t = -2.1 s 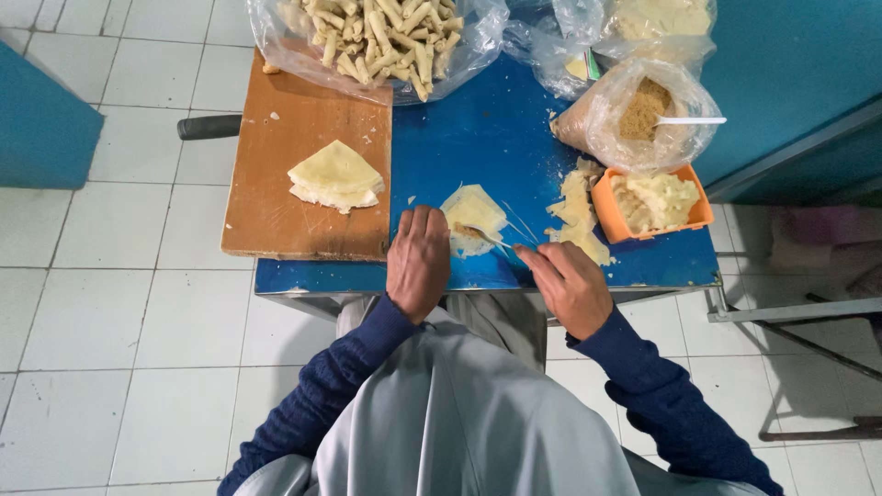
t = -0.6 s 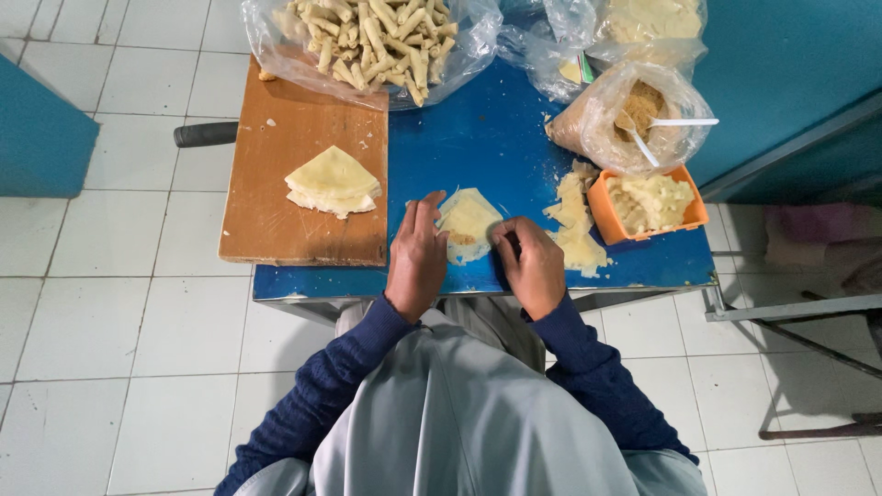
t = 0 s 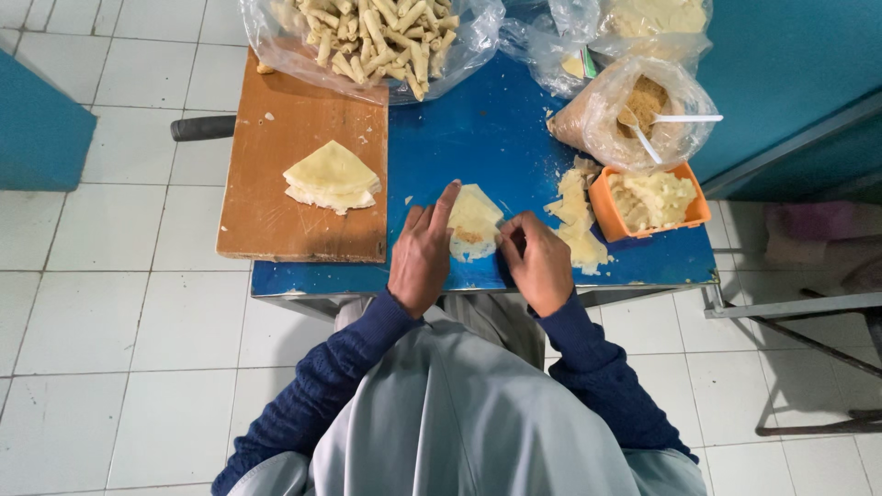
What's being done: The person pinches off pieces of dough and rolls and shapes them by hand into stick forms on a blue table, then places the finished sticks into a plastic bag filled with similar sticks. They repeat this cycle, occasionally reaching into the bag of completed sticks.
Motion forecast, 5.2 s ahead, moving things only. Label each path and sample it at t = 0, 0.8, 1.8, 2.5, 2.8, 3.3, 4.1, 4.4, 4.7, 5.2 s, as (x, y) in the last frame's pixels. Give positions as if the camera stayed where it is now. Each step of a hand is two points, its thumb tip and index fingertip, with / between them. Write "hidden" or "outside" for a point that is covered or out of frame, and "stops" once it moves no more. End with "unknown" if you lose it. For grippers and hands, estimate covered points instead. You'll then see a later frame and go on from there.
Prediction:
thin pastry wrapper with filling: (473, 223) (473, 221) (473, 219) (475, 223) (474, 228) (473, 214) (472, 195) hidden hidden hidden
thin pastry wrapper: hidden hidden hidden hidden hidden hidden (471, 212) (471, 212) (471, 212) (497, 205)
left hand: (443, 234)/(451, 181) (468, 236)/(456, 203) (465, 247)/(462, 245) (463, 235)/(460, 233) (460, 237)/(463, 231) (443, 245)/(456, 211) (447, 250)/(458, 224) (449, 233)/(452, 204) (453, 208)/(440, 198) (487, 187)/(487, 183)
right hand: (499, 235)/(509, 231) (492, 251)/(487, 239) (481, 246)/(481, 239) (486, 248)/(480, 234) (496, 256)/(479, 231) (498, 227)/(474, 197) (481, 198)/(454, 167) (476, 6)/outside (635, 99)/(621, 87) (643, 136)/(646, 125)

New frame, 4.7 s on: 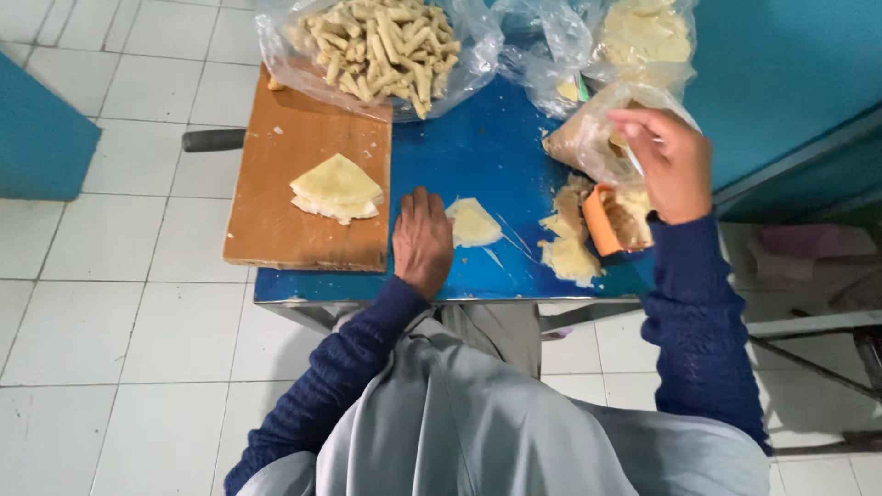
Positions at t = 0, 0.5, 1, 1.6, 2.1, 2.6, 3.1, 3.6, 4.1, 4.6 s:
white plastic spoon: (630, 153) (627, 149) (626, 158) (626, 160) (594, 199) (501, 257) (528, 246) (569, 206) (616, 161) (616, 161)
thin pastry wrapper: (473, 225) (495, 219) (479, 243) stops
left hand: (451, 222)/(439, 212) (485, 202)/(485, 199) (461, 236)/(461, 216) (448, 255)/(448, 216) (445, 259)/(447, 220) (452, 256)/(454, 221) (458, 254)/(464, 221) (461, 264)/(466, 234) (458, 255)/(462, 230) (461, 258)/(466, 238)
right hand: (625, 121)/(613, 110) (634, 157)/(637, 147) (646, 171)/(643, 160) (643, 169)/(639, 159) (622, 222)/(614, 208) (535, 271)/(524, 259) (562, 266)/(557, 255) (606, 183)/(610, 172) (504, 279)/(504, 257) (485, 266)/(486, 241)

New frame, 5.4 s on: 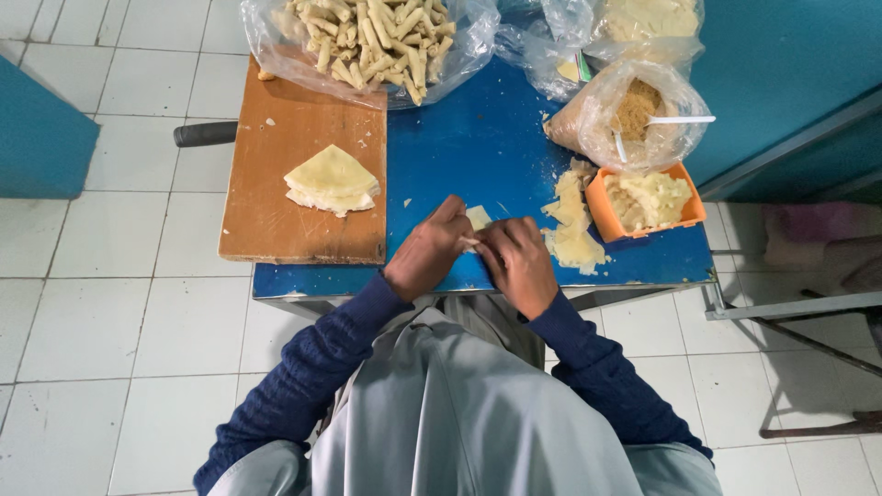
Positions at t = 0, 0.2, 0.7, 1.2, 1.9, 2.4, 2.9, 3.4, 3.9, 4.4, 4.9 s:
white plastic spoon: (619, 143) (619, 143) (619, 143) (619, 143) (619, 143) (619, 143) (636, 143) (653, 140) (630, 139) (584, 189) (494, 241)
thin pastry wrapper: (474, 234) (475, 231) (478, 229) (475, 213) hidden hidden hidden hidden hidden hidden hidden
thin pastry wrapper: hidden hidden hidden (474, 235) (491, 229) (481, 232) (480, 238) stops
left hand: (469, 240)/(465, 237) (469, 237)/(465, 234) (465, 223)/(463, 223) (453, 229)/(448, 215) (476, 211)/(469, 205) (456, 218)/(469, 202) (448, 236)/(471, 207) (446, 241)/(453, 207) (449, 244)/(446, 209) (448, 243)/(444, 210) (447, 238)/(451, 212)
right hand: (483, 243)/(484, 234) (479, 243)/(480, 234) (499, 253)/(484, 231) (505, 217)/(475, 182) (488, 4)/outside (641, 136)/(646, 132) (648, 150)/(647, 139) (672, 154)/(663, 141) (643, 144)/(640, 133) (612, 208)/(602, 194) (534, 259)/(515, 243)

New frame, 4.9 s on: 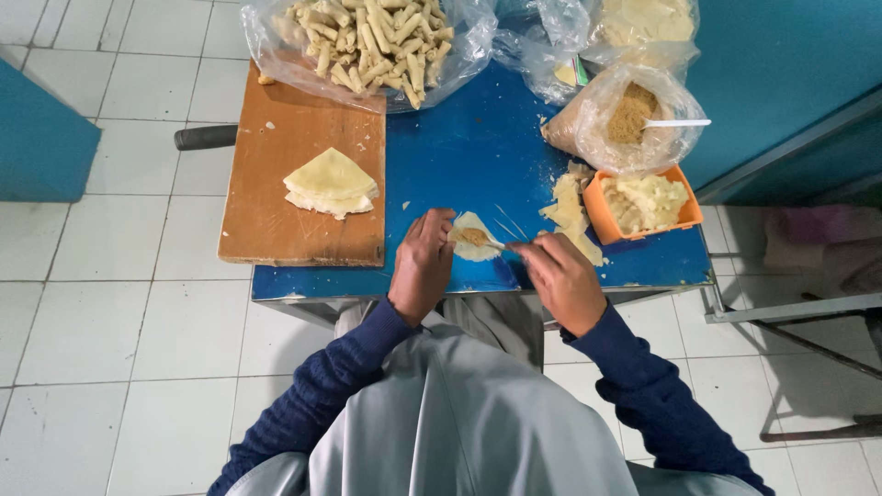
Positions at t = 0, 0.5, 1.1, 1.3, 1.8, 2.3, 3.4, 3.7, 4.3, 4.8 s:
white plastic spoon: (492, 244) (538, 225) (627, 134) stops
thin pastry wrapper: (473, 237) (477, 238) (475, 239) (475, 239) (471, 239) (473, 231) (471, 226) (473, 224) (469, 205) (459, 225)
left hand: (446, 241)/(450, 215) (460, 253)/(461, 226) (464, 260)/(464, 230) (467, 259)/(464, 227) (467, 263)/(465, 230) (463, 231)/(463, 233) (465, 219)/(463, 221) (466, 225)/(464, 220) (459, 223)/(449, 188) (468, 229)/(462, 231)
right hand: (532, 261)/(514, 245) (569, 249)/(564, 236) (505, 253)/(508, 238) (501, 250)/(508, 242) (492, 260)/(485, 230) (486, 231)/(484, 226) (479, 237)/(481, 228) (495, 243)/(478, 218) (481, 214)/(474, 188) (479, 239)/(474, 217)

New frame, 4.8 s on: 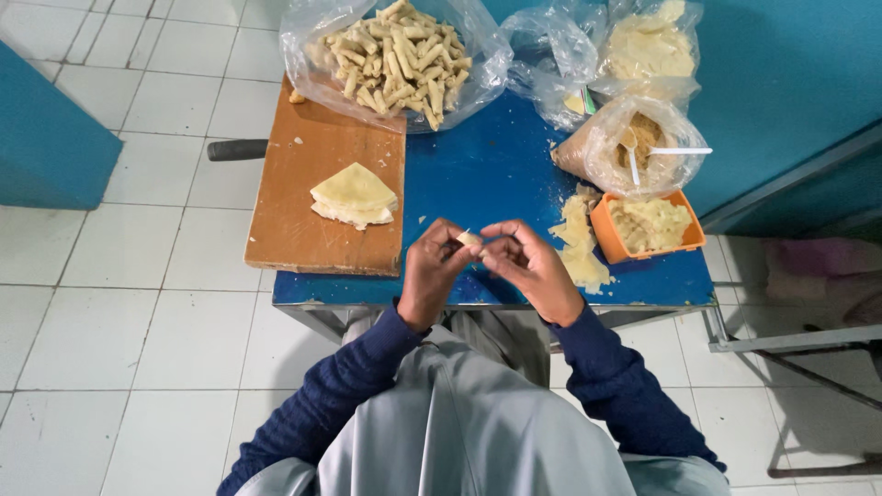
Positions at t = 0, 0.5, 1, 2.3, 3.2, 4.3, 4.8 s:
small stack of pastry wrappers: (354, 190) (354, 190) (346, 184) (505, 243) (463, 239) (459, 229) (461, 242)
left hand: (479, 246)/(472, 247) (327, 202)/(310, 182) (344, 209)/(324, 192) (473, 251)/(475, 233) (465, 239)/(460, 236) (450, 231)/(451, 238) (447, 233)/(451, 224)
right hand: (489, 255)/(485, 234) (384, 64)/(379, 13) (351, 191)/(355, 182) (516, 241)/(518, 226) (475, 242)/(476, 236) (471, 247)/(475, 232) (507, 207)/(503, 205)

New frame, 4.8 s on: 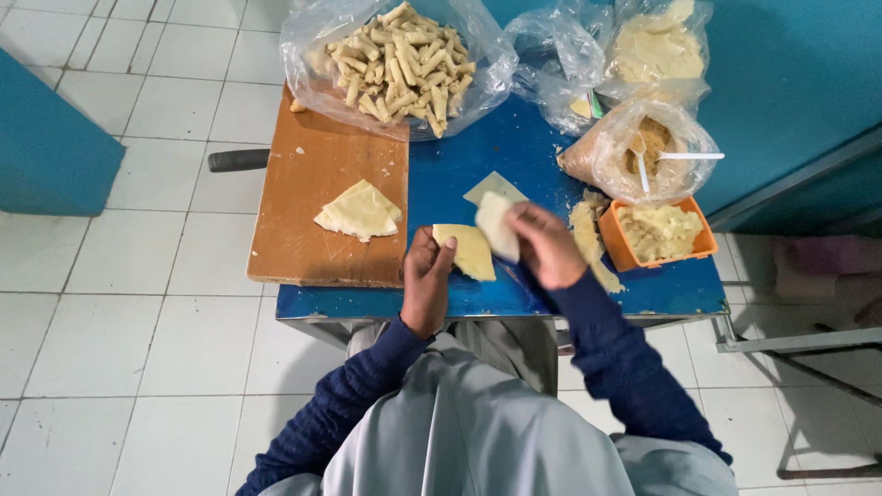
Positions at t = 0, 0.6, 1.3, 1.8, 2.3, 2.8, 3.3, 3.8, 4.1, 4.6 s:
translucent pastry wrapper: (498, 226) (488, 201) (495, 203) stops
left hand: (452, 240)/(455, 231) (447, 238)/(452, 231) (463, 243)/(458, 237) (472, 249)/(464, 244) (469, 248)/(469, 245) (469, 247)/(467, 248) (474, 248)/(471, 248) stops
right hand: (512, 213)/(508, 210) (495, 210)/(494, 206) (483, 238)/(483, 236) (484, 242)/(481, 243) (487, 244)/(483, 245) (501, 242)/(495, 244) (491, 250)/(484, 251) stops

